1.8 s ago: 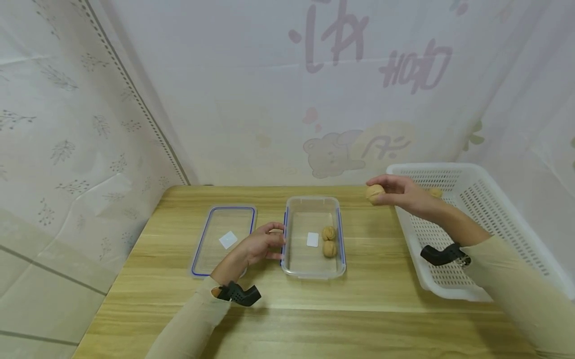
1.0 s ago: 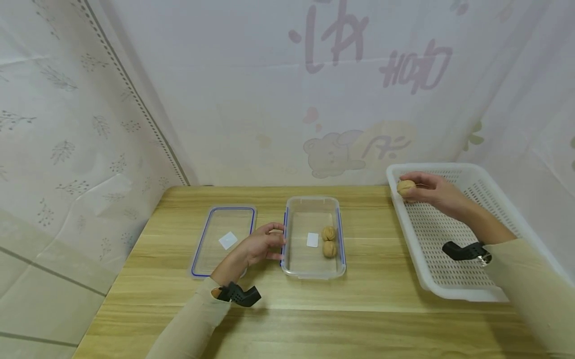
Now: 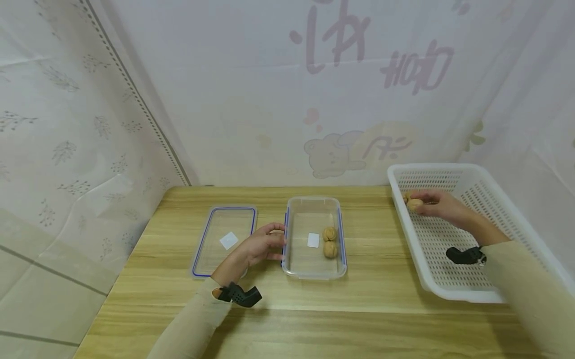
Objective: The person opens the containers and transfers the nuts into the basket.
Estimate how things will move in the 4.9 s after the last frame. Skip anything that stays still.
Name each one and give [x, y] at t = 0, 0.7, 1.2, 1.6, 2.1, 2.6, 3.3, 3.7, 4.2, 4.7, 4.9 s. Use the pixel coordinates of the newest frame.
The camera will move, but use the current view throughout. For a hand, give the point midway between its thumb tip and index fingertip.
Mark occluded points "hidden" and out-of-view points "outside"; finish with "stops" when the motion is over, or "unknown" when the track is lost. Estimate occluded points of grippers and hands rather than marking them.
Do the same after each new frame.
right hand: [408, 203] [400, 209] [399, 208] [400, 208] [399, 207] [410, 192] [401, 179] [381, 186] [359, 188] [341, 197] [335, 199]

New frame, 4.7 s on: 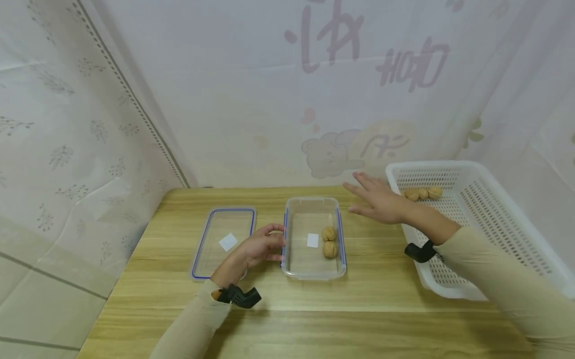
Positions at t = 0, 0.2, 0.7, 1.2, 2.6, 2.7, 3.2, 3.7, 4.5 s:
walnut: [329, 233] [329, 233] [329, 233] [329, 233] [328, 235] [328, 235] [328, 235] [321, 229] [316, 225]
right hand: [340, 196] [333, 199] [313, 210] [302, 222] [323, 238] [323, 238] [323, 236] [313, 231] [307, 229]

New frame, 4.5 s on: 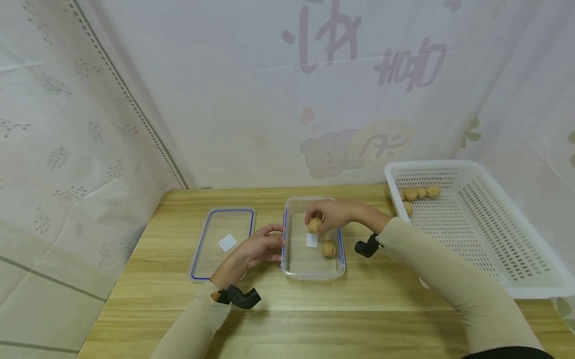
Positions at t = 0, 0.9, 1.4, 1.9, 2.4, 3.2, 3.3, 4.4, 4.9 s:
walnut: [315, 225] [335, 204] [371, 188] [399, 185] [414, 187] [420, 202] [420, 205] stops
right hand: [306, 229] [327, 206] [364, 190] [396, 184] [410, 187] [416, 203] [416, 206] [413, 209] [417, 202]

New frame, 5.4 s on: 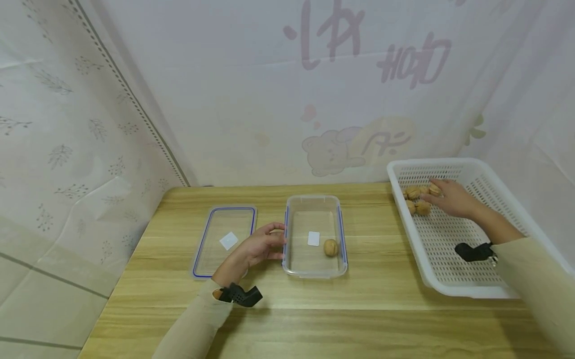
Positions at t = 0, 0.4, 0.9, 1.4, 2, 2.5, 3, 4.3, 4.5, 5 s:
right hand: [421, 187] [408, 185] [384, 186] [359, 192] [332, 199] [312, 213] [297, 232] [324, 253] stops

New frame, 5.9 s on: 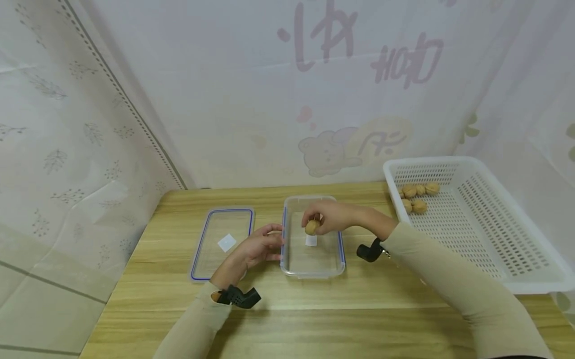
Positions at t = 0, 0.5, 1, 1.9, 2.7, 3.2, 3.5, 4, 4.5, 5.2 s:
walnut: [313, 227] [317, 219] [328, 208] [379, 187] [415, 186] [430, 191] [438, 195] [438, 206] [434, 205] [433, 204]
right hand: [303, 231] [308, 223] [319, 211] [371, 189] [409, 186] [423, 191] [431, 196] [432, 205] [429, 205] [427, 203]

